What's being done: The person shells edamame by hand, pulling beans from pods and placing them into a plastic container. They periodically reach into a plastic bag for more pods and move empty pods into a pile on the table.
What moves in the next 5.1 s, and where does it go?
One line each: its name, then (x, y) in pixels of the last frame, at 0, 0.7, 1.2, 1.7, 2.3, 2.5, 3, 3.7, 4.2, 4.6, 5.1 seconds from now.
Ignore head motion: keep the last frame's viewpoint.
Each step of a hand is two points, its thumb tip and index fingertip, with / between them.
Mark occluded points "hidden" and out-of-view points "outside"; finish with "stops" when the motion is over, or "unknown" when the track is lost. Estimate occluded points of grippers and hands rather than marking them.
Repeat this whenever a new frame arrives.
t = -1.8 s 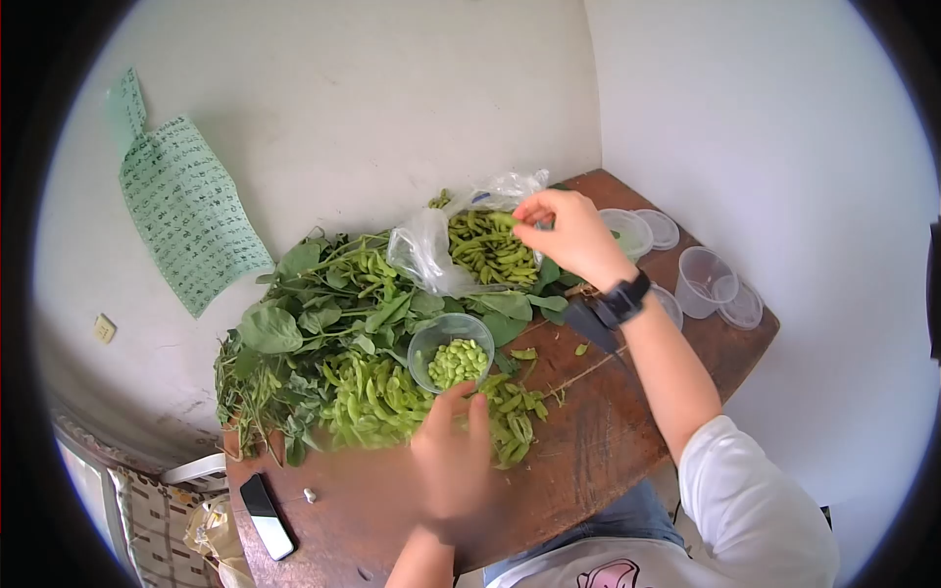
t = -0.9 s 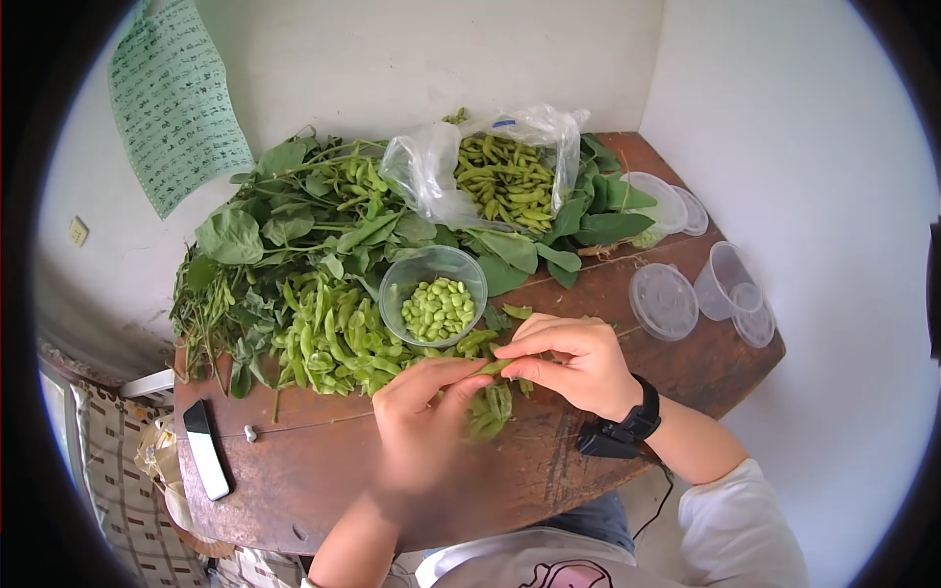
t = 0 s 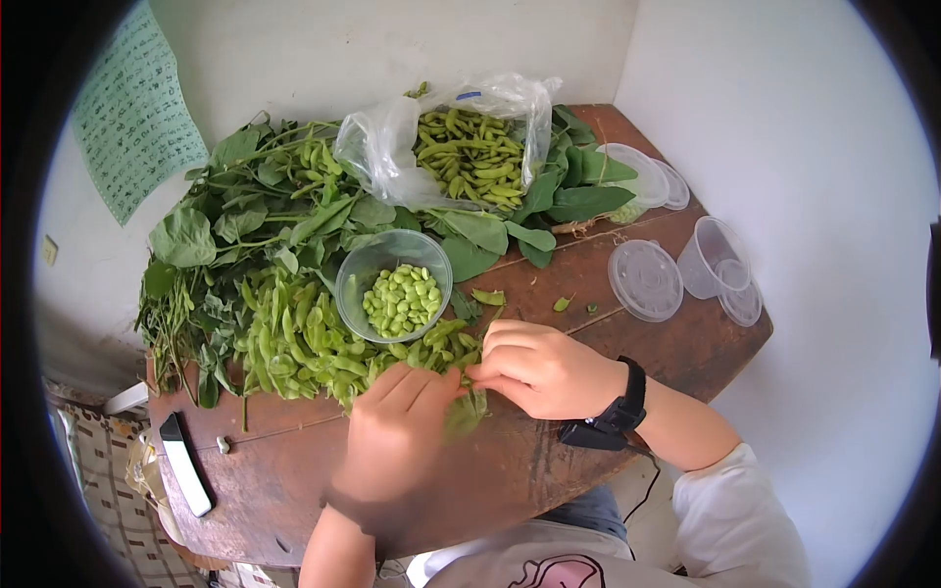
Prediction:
green edamame pod: (466, 379) (455, 362) (461, 369) (462, 384) (454, 379) (455, 372) (447, 374) (412, 367) (383, 343) (393, 348) (416, 356)
left hand: (452, 390)/(448, 386) (448, 377)/(442, 353) (450, 385)/(456, 343) (456, 400)/(439, 328) (445, 395)/(442, 346) (449, 389)/(450, 363) (444, 384)/(445, 373) (398, 367)/(408, 376) (365, 346)/(380, 347) (393, 357)/(396, 345) (394, 360)/(406, 348)
right hand: (480, 382)/(481, 375) (476, 374)/(471, 352) (477, 390)/(474, 367) (480, 393)/(468, 376) (475, 375)/(459, 379) (474, 364)/(462, 364) (477, 382)/(470, 367) (444, 379)/(434, 366) (400, 333)/(396, 300) (413, 344)/(401, 325) (426, 351)/(410, 332)

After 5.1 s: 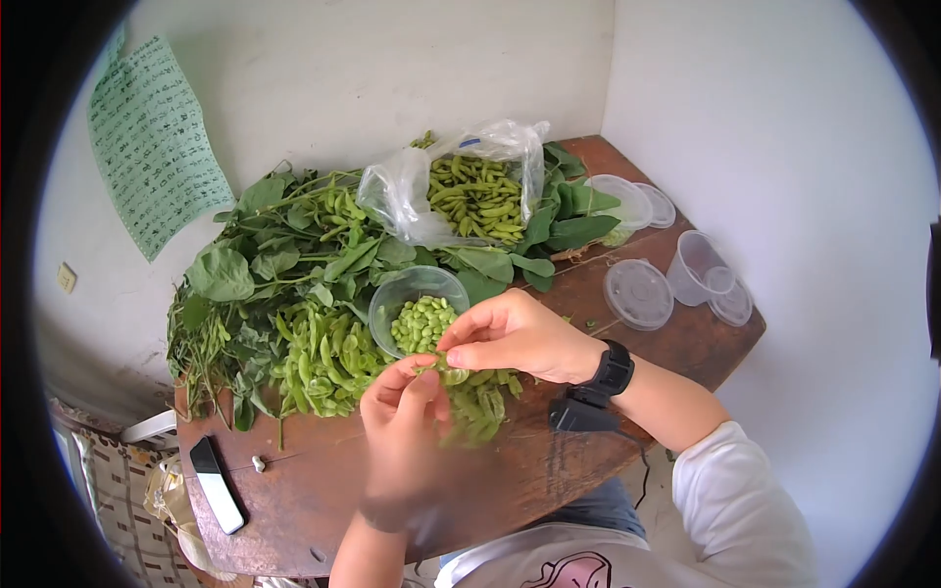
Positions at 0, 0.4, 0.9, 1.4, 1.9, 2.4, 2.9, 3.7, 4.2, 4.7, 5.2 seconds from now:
left hand: (426, 371)/(435, 361) (425, 371)/(437, 358) (448, 377)/(413, 340) (441, 375)/(395, 342) (446, 385)/(419, 352) (466, 386)/(459, 368) (431, 367)/(448, 414) (400, 365)/(438, 414) (391, 365)/(419, 408) (390, 368)/(431, 403) (392, 367)/(440, 401)
right hand: (454, 359)/(438, 347) (455, 345)/(443, 340) (450, 365)/(427, 340) (463, 360)/(449, 354) (475, 375)/(473, 370) (466, 277)/(441, 272) (486, 261)/(486, 251) (501, 341)/(496, 340) (485, 312)/(490, 303) (473, 228)/(474, 218) (469, 193)/(471, 189)

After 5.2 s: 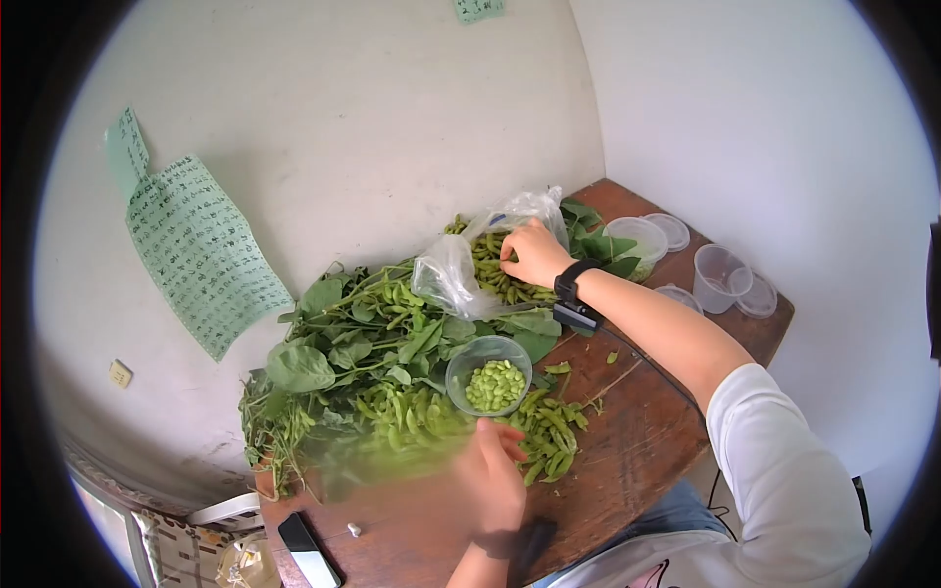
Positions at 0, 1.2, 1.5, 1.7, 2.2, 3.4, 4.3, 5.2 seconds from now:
left hand: (477, 421)/(520, 442) (532, 421)/(518, 402) (531, 423)/(520, 409) (534, 424)/(525, 414) (534, 426)/(526, 419) (531, 423)/(487, 383) (538, 430)/(500, 387) (528, 423)/(507, 395)
right hand: (506, 265)/(508, 261) (547, 409)/(531, 390) (547, 413)/(535, 396) (550, 412)/(538, 399) (552, 416)/(541, 404) (547, 424)/(541, 408) (552, 424)/(540, 420) (552, 411)/(544, 417)

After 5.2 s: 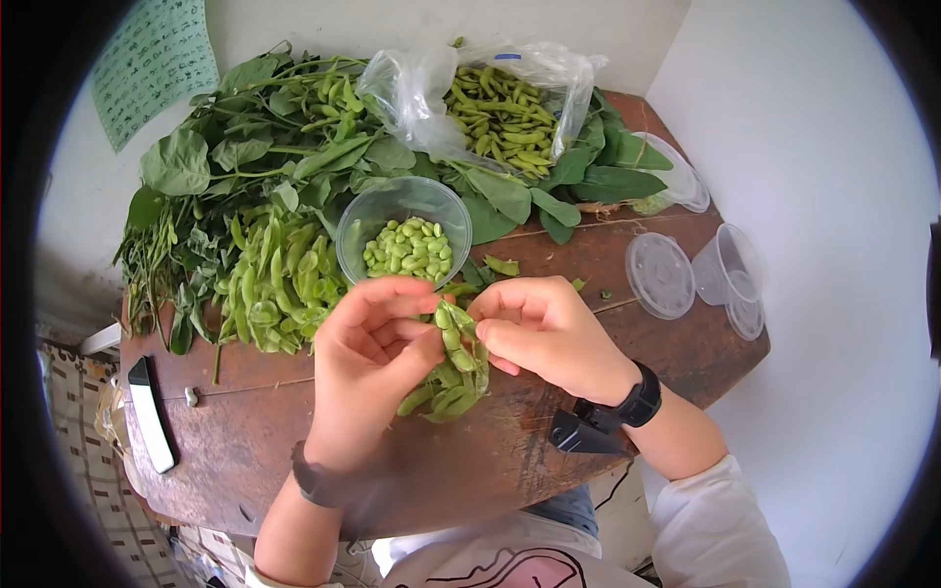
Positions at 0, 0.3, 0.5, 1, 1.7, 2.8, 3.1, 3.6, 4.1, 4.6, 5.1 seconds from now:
green edamame pod: (459, 337) (461, 335) (457, 335) (457, 306) (437, 318) (457, 324) (424, 308) (442, 281) (470, 321) stops
left hand: (436, 337)/(420, 279) (428, 336)/(433, 314) (428, 334)/(442, 315) (372, 288)/(361, 275) (419, 315)/(406, 303) (442, 336)/(433, 325) (403, 318)/(400, 311) (424, 320)/(410, 293) (431, 322)/(419, 308) (434, 336)/(441, 296) (430, 329)/(435, 299)
right hand: (479, 332)/(463, 335) (478, 326)/(459, 322) (470, 323)/(455, 321) (480, 304)/(465, 304) (472, 323)/(462, 293) (469, 329)/(461, 308) (478, 253)/(457, 216) (468, 280)/(455, 261) (452, 326)/(460, 308) (459, 333)/(460, 323) (460, 334)/(462, 317)

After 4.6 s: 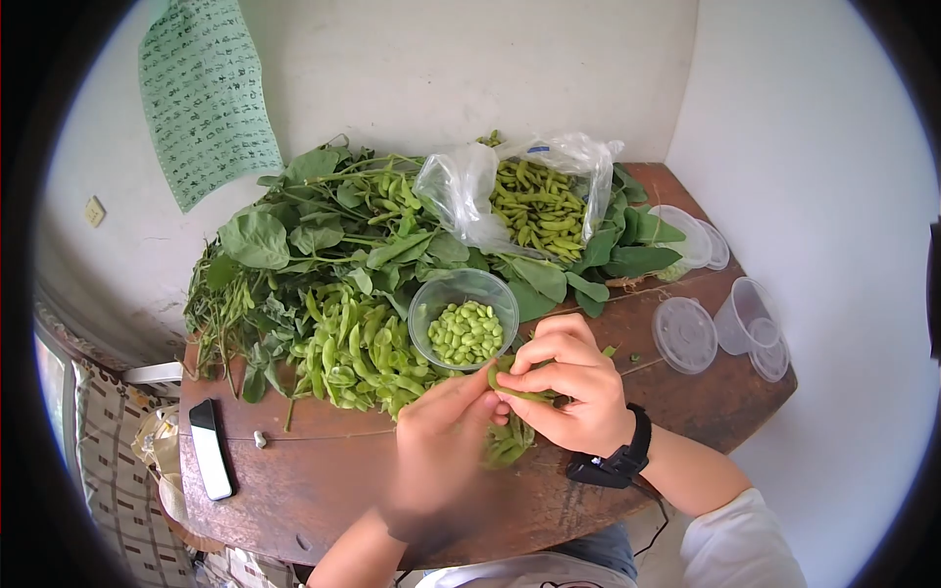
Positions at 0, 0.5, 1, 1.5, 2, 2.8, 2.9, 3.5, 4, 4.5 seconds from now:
green edamame pod: (513, 387) (519, 386) (526, 382) (544, 361) (492, 372) hidden hidden hidden hidden hidden
left hand: (490, 395)/(495, 365) (487, 390)/(491, 368) (432, 356)/(437, 346) (454, 365)/(460, 376) (474, 392)/(470, 383) (476, 392)/(473, 387) (477, 390)/(471, 383) (453, 368)/(455, 398) (447, 365)/(453, 391) (455, 377)/(437, 338)
right hand: (510, 393)/(511, 385) (510, 393)/(512, 380) (509, 389)/(501, 374) (545, 357)/(530, 355) (515, 388)/(504, 380) (507, 380)/(518, 376) (500, 369)/(509, 362) (579, 237)/(577, 237) (577, 250)/(578, 246) (552, 287)/(539, 281)

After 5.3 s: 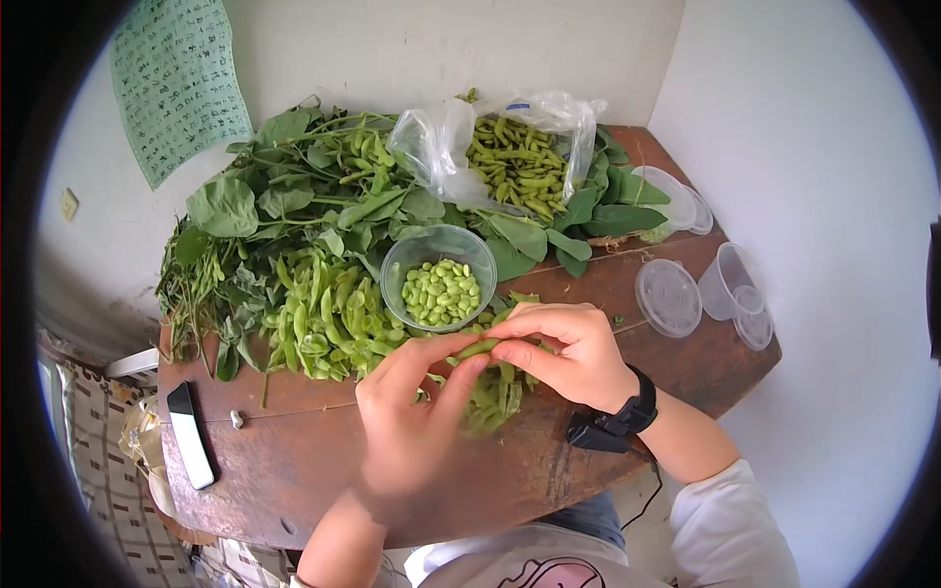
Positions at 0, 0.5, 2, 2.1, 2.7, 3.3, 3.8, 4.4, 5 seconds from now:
green edamame pod: (479, 348) (503, 310) (492, 357) (493, 358) (493, 362) (493, 354) (492, 351) (485, 347) (487, 362)
left hand: (477, 361)/(465, 335) (440, 340)/(411, 302) (478, 365)/(471, 350) (479, 365)/(474, 353) (474, 372)/(479, 360) (473, 367)/(481, 353) (473, 361)/(478, 345) (476, 363)/(477, 325) (469, 367)/(480, 337)
right hand: (500, 351)/(487, 333) (517, 323)/(517, 308) (510, 362)/(512, 354) (510, 362)/(519, 357) (506, 362)/(522, 359) (507, 367)/(520, 361) (505, 361)/(518, 357) (504, 362)/(503, 347) (496, 377)/(503, 365)

